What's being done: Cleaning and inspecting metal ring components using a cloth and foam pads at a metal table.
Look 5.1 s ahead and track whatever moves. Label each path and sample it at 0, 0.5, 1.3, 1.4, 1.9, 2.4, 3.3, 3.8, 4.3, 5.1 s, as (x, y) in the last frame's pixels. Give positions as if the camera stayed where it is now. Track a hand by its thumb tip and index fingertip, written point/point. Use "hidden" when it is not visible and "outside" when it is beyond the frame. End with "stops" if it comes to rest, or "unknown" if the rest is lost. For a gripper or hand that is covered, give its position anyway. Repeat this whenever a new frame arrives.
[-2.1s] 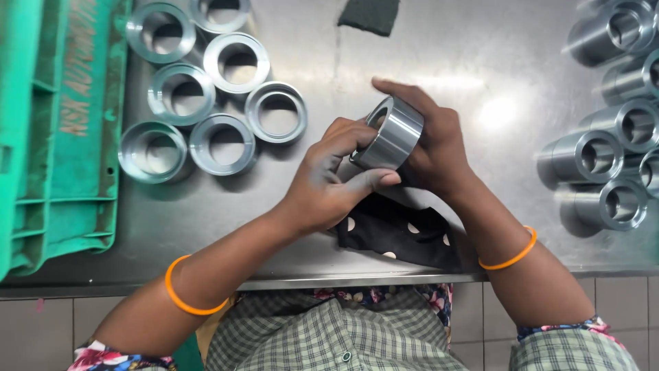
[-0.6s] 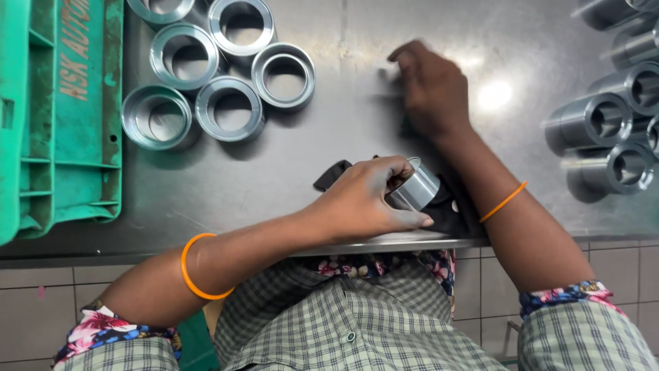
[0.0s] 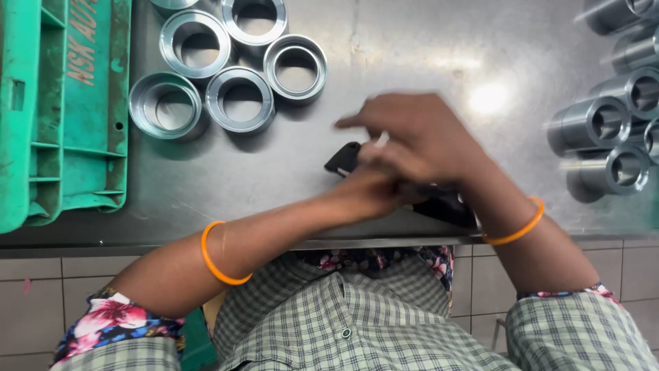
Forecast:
shiny steel ring: (419, 165) (421, 162) (422, 156) (419, 151) (418, 159) (424, 105) (412, 81) (365, 68) (373, 96) (368, 71)
dark green scouring pad: hidden hidden (428, 114) (430, 110) (436, 119) (440, 127) (451, 101) stops
left hand: (418, 194)/(424, 159) (419, 195)/(416, 161) (408, 189)/(422, 142) (412, 186)/(420, 134) (408, 186)/(415, 136) (429, 139)/(426, 105) (419, 120)/(418, 89) (313, 37)/(373, 54) (360, 56)/(368, 49) outside
right hand: (354, 168)/(340, 134) (393, 115)/(366, 109) (434, 59)/(394, 69) (433, 54)/(389, 66) (400, 77)/(400, 95) (442, 46)/(437, 25) (398, 88)/(389, 57) (375, 115)/(381, 70) (429, 146)/(359, 125) (374, 102)/(370, 64)

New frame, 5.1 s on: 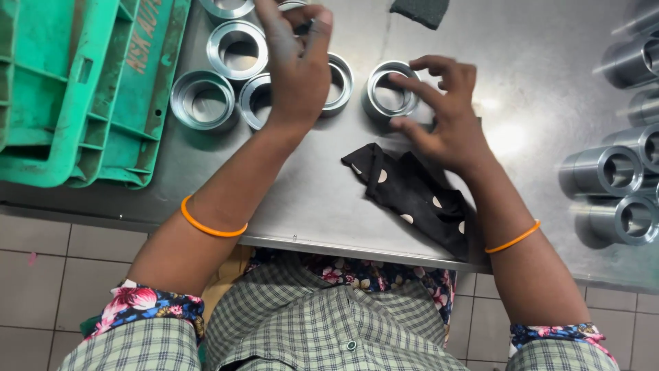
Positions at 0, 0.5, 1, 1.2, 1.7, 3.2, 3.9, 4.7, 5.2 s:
shiny steel ring: (391, 92) (394, 91) (409, 88) (511, 19) outside hidden hidden hidden hidden
shiny steel ring: (640, 60) (640, 60) (640, 60) (640, 60) (640, 60) hidden (567, 67) (501, 40) (462, 44)
shiny steel ring: outside outside outside outside outside outside (619, 28) stops
left hand: (329, 14)/outside (361, 39)/(344, 13) (371, 46)/(360, 11) (391, 69)/(388, 26) (382, 75)/(383, 52) (355, 56)/(351, 37) (427, 122)/(442, 92) (463, 104)/(469, 79) (463, 98)/(462, 72)
right hand: (394, 121)/(395, 85) (383, 125)/(391, 120) (395, 123)/(413, 107) (484, 43)/(509, 42) outside outside (515, 78)/(518, 48) (464, 54)/(459, 29) (435, 91)/(420, 114)

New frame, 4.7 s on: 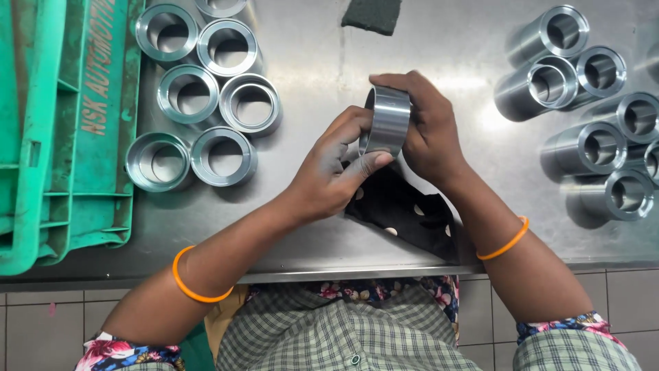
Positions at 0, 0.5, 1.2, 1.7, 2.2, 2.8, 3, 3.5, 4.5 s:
shiny steel ring: (388, 122) (368, 116) (344, 128) (359, 146) (384, 176) (378, 191) (392, 183) (364, 195) (379, 175)
dark green scouring pad: (429, 141) (429, 141) (429, 141) (429, 141) (419, 135) (412, 154) (409, 162) hidden hidden
left hand: (388, 158)/(393, 130) (387, 151)/(385, 124) (366, 140)/(363, 138) (383, 175)/(376, 148) (394, 201)/(389, 165) (392, 198)/(394, 173) (403, 201)/(403, 174) (390, 188)/(390, 163) (388, 194)/(395, 156)
right hand: (385, 105)/(376, 82) (372, 135)/(363, 156) (372, 145)/(351, 127) (438, 82)/(416, 67) (420, 88)/(391, 103) (336, 168)/(329, 134) (382, 130)/(356, 117) (337, 180)/(328, 137) (388, 102)/(356, 97)

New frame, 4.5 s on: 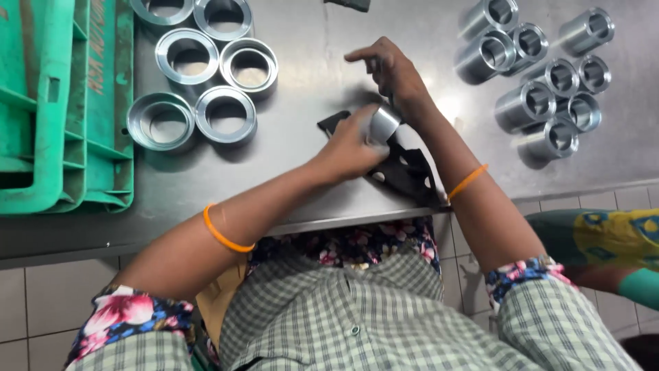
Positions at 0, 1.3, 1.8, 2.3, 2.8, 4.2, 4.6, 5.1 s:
shiny steel ring: (382, 125) (375, 85) (368, 85) (343, 66) (335, 82) (300, 24) stops
shiny steel ring: (492, 53) (492, 53) (492, 53) (492, 53) (492, 53) (380, 82) (384, 84) (379, 89)
left hand: (386, 151)/(388, 117) (387, 101)/(380, 78) (382, 98)/(378, 76) (305, 39)/(338, 53) (289, 27)/(344, 43) (396, 100)/(393, 80) (399, 100)/(393, 75) (396, 97)/(394, 83)
right hand: (388, 55)/(353, 62) (368, 72)/(355, 56) (364, 89)/(352, 92) (365, 61)/(352, 60) (368, 72)/(354, 64) (380, 69)/(369, 49) (380, 70)/(370, 54) (373, 75)/(371, 41)

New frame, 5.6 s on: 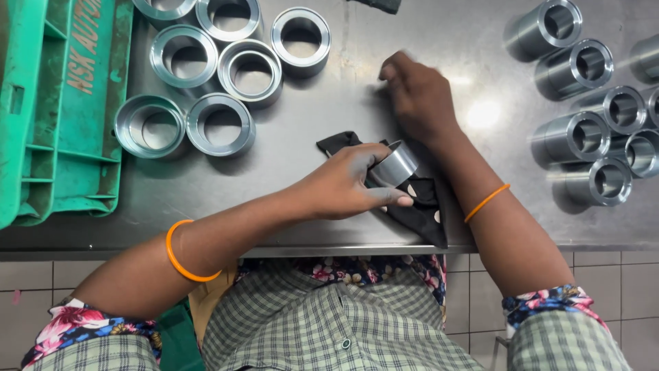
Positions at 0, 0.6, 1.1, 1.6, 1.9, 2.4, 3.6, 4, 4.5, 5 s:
shiny steel ring: (393, 165) (400, 172) (401, 170) (394, 171) (399, 170) (398, 167) (397, 185) (396, 185) (388, 182) (400, 181)
left hand: (406, 205)/(396, 178) (410, 193)/(405, 173) (409, 186)/(410, 168) (396, 193)/(403, 169) (395, 193)/(410, 167) (397, 189)/(411, 166) (402, 202)/(415, 168) (395, 205)/(411, 173) (410, 199)/(403, 177) (402, 204)/(412, 151)
right hand: (386, 66)/(386, 75) (373, 114)/(355, 118) (370, 109)/(361, 115) (373, 97)/(359, 102) (396, 91)/(371, 93) (384, 93)/(358, 101) (354, 142)/(348, 123) (381, 122)/(364, 116) (374, 102)/(363, 93) (383, 124)/(366, 113)

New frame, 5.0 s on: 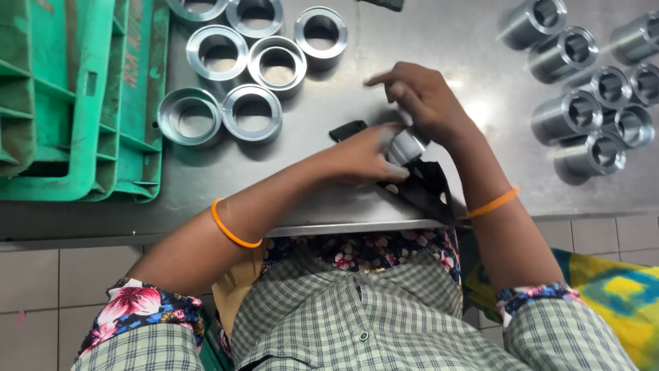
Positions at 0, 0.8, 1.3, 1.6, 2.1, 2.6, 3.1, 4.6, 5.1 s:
shiny steel ring: (406, 147) (395, 80) (393, 78) (386, 82) (347, 71) (361, 78) (336, 44) stops
shiny steel ring: (542, 15) (542, 15) (542, 15) (542, 15) (542, 15) (542, 15) (456, 40) (381, 52) (382, 77)
left hand: (406, 176)/(410, 129) (400, 117)/(399, 95) (397, 120)/(397, 97) (394, 114)/(388, 99) (299, 39)/(349, 64) (381, 89)/(349, 32) (353, 70)/(361, 36) (320, 55)/(361, 66) (337, 56)/(364, 76)
right hand: (391, 89)/(370, 88) (409, 75)/(386, 65) (384, 85)/(374, 59) (386, 86)/(374, 52) (358, 114)/(357, 76) (404, 68)/(393, 87) (452, 43)/(450, 26) (376, 99)/(380, 54) (386, 138)/(347, 98)

